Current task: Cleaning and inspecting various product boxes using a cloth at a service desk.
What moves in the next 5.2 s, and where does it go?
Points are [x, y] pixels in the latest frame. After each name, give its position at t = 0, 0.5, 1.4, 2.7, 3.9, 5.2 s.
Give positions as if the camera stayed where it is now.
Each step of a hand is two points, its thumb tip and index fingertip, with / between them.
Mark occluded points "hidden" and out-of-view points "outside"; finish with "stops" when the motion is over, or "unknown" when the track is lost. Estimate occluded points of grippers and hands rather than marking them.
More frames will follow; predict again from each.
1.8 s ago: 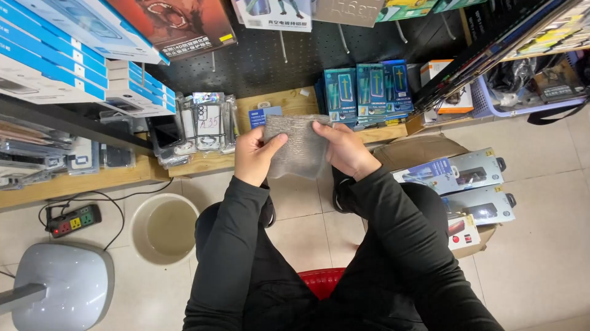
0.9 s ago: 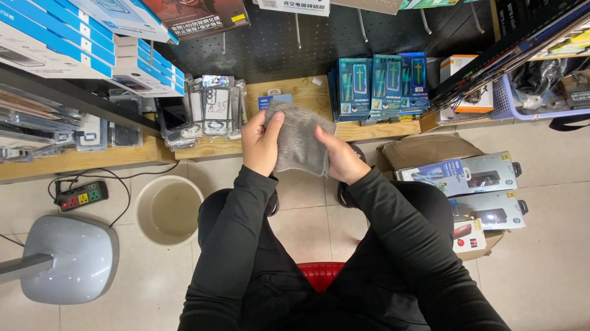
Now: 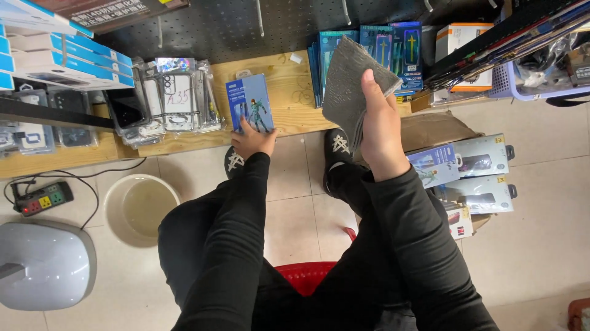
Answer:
gray cleaning cloth: [354, 88] [378, 126] [323, 136] [246, 213] [316, 161] [315, 130]
blue and white screen protector box with a character picture: [250, 105] [317, 127] [270, 155] [252, 153] [262, 169] [287, 196]
left hand: [273, 130]/[241, 119] [334, 187]/[288, 137] [234, 151]/[259, 125] [193, 179]/[223, 139] [223, 160]/[246, 119] [267, 193]/[294, 137]
right hand: [366, 68]/[363, 76] [379, 92]/[365, 81] [306, 125]/[302, 116] [232, 278]/[202, 239] [319, 192]/[301, 125] [307, 164]/[320, 95]

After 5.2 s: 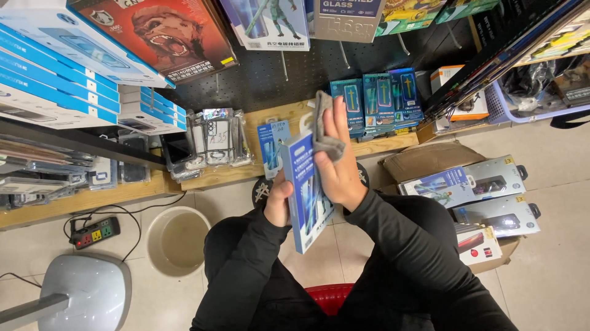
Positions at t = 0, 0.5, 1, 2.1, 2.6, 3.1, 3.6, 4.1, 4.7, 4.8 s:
gray cleaning cloth: [325, 129] [347, 160] [360, 168] [363, 160] [356, 159] [349, 161] [345, 143] [339, 151] [341, 148] [336, 147]
blue and white screen protector box with a character picture: [308, 188] [301, 169] [319, 184] [315, 189] [316, 190] [321, 197] [316, 191] [311, 180] [319, 185] [310, 174]
left hand: [293, 183]/[312, 145] [308, 196]/[300, 142] [314, 243]/[324, 171] [316, 239]/[322, 176] [320, 233]/[320, 170] [323, 243]/[328, 179] [310, 250]/[321, 177] [323, 217]/[315, 163] [333, 223]/[328, 168] [326, 204]/[315, 157]
right hand: [322, 153]/[328, 106] [364, 184]/[333, 138] [370, 185]/[342, 156] [392, 179]/[350, 134] [396, 162]/[341, 136] [376, 182]/[339, 134] [377, 133]/[336, 117] [364, 144]/[314, 132] [370, 143]/[319, 128] [356, 152]/[317, 128]

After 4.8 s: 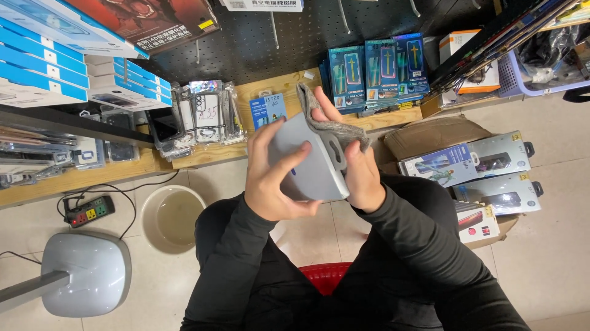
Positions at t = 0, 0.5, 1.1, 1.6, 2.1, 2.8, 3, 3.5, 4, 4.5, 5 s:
gray cleaning cloth: [334, 132] [325, 156] [325, 157] [353, 126] [312, 146] [332, 145] [349, 137] [332, 139] [332, 138] [336, 138] [326, 138]
blue and white screen protector box with a character picture: [304, 162] [248, 131] [254, 136] [271, 140] [249, 143] [254, 143] [260, 136] [280, 147] [281, 153] [283, 151] [272, 146]
left hand: [322, 193]/[310, 143] [286, 149]/[245, 114] [300, 147]/[267, 116] [304, 156]/[288, 118] [298, 154]/[257, 117] [304, 154]/[256, 117] [295, 155]/[252, 118] [307, 168]/[302, 123] [315, 170]/[307, 128] [316, 173]/[309, 129] [314, 162]/[289, 120]
right hand: [357, 140]/[312, 110] [335, 158]/[298, 144] [321, 168]/[304, 134] [385, 128]/[344, 98] [320, 176]/[295, 140] [356, 135]/[308, 131] [393, 94]/[340, 103] [325, 129]/[319, 111] [322, 119]/[331, 108] [329, 126]/[331, 103] [317, 127]/[321, 105]

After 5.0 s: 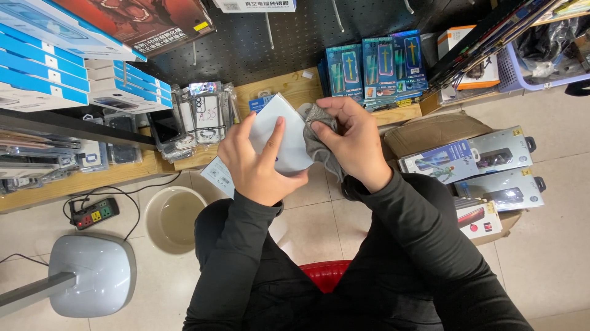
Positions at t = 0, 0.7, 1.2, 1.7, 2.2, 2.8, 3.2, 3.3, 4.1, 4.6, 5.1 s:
gray cleaning cloth: [321, 136] [328, 145] [323, 144] [284, 135] [247, 207] [286, 131] [246, 208] [248, 204] [281, 149] [328, 113] [337, 111]
blue and white screen protector box with a character picture: [267, 145] [234, 153] [254, 158] [294, 177] [217, 141] [307, 183] [225, 141] [226, 141] [297, 171] [303, 169] [299, 147]
left hand: [309, 160]/[283, 119] [195, 143]/[221, 108] [209, 139]/[252, 107] [261, 145]/[290, 114] [195, 137]/[227, 108] [273, 140]/[297, 129] [180, 137]/[197, 107] [183, 129]/[214, 99] [256, 167]/[285, 126] [277, 219]/[306, 146] [263, 136]/[263, 117]
right hand: [311, 125]/[315, 103] [365, 85]/[308, 102] [319, 125]/[321, 107] [273, 191]/[267, 129] [250, 250]/[224, 223] [283, 177]/[272, 125] [256, 248]/[224, 225] [259, 243]/[226, 223] [282, 184]/[267, 140] [349, 130]/[348, 117] [342, 108]/[336, 97]

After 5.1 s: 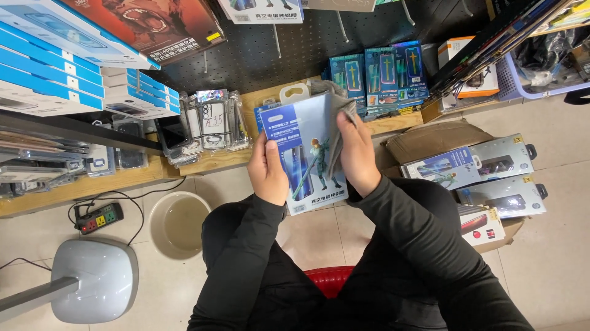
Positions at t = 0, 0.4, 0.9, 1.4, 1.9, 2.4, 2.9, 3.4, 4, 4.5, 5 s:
gray cleaning cloth: [341, 118] [295, 170] [340, 100] [288, 176] [293, 177] [315, 141] [305, 141] [304, 112] [316, 116] [263, 204] [305, 132]
blue and white screen protector box with a character picture: [304, 153] [227, 128] [308, 161] [230, 129] [235, 128] [228, 146] [223, 143] [299, 149] [316, 178] [244, 141] [317, 174]
left hand: [269, 141]/[269, 124] [183, 126]/[205, 125] [270, 139]/[275, 126] [194, 131]/[193, 121] [213, 130]/[243, 116] [196, 135]/[237, 107] [191, 152]/[233, 111] [273, 146]/[301, 128] [295, 180]/[316, 176] [203, 135]/[264, 109] [292, 152]/[313, 144]
right hand: [345, 114]/[340, 105] [295, 175]/[287, 149] [349, 123]/[350, 84] [292, 185]/[280, 157] [312, 162]/[303, 167] [316, 122]/[313, 108] [328, 128]/[330, 100] [297, 147]/[283, 124] [304, 160]/[311, 95] [258, 248]/[235, 215] [302, 169]/[296, 116]

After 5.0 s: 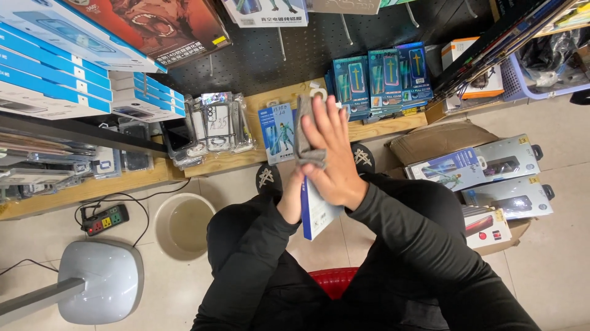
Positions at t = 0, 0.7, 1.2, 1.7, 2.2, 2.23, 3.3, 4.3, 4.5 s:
gray cleaning cloth: [310, 132] [296, 163] [315, 113] [349, 106] [312, 166] [312, 166] [331, 134] [315, 149] [300, 163]
blue and white screen protector box with a character picture: [321, 175] [235, 129] [303, 162] [309, 155] [243, 127] [243, 128] [249, 119] [235, 111] [222, 111]
left hand: [296, 152]/[317, 144] [212, 137]/[227, 111] [290, 181]/[295, 146] [284, 144]/[286, 120] [216, 133]/[228, 125] [216, 132]/[228, 124] [228, 130]/[231, 119] [248, 134]/[246, 121] [228, 129]/[222, 114]
right hand: [306, 169]/[301, 116] [297, 191]/[283, 151] [311, 138]/[314, 97] [346, 87]/[329, 90] [324, 169]/[295, 151] [325, 167]/[295, 150] [354, 110]/[321, 104] [333, 129]/[321, 105] [334, 122]/[326, 122]

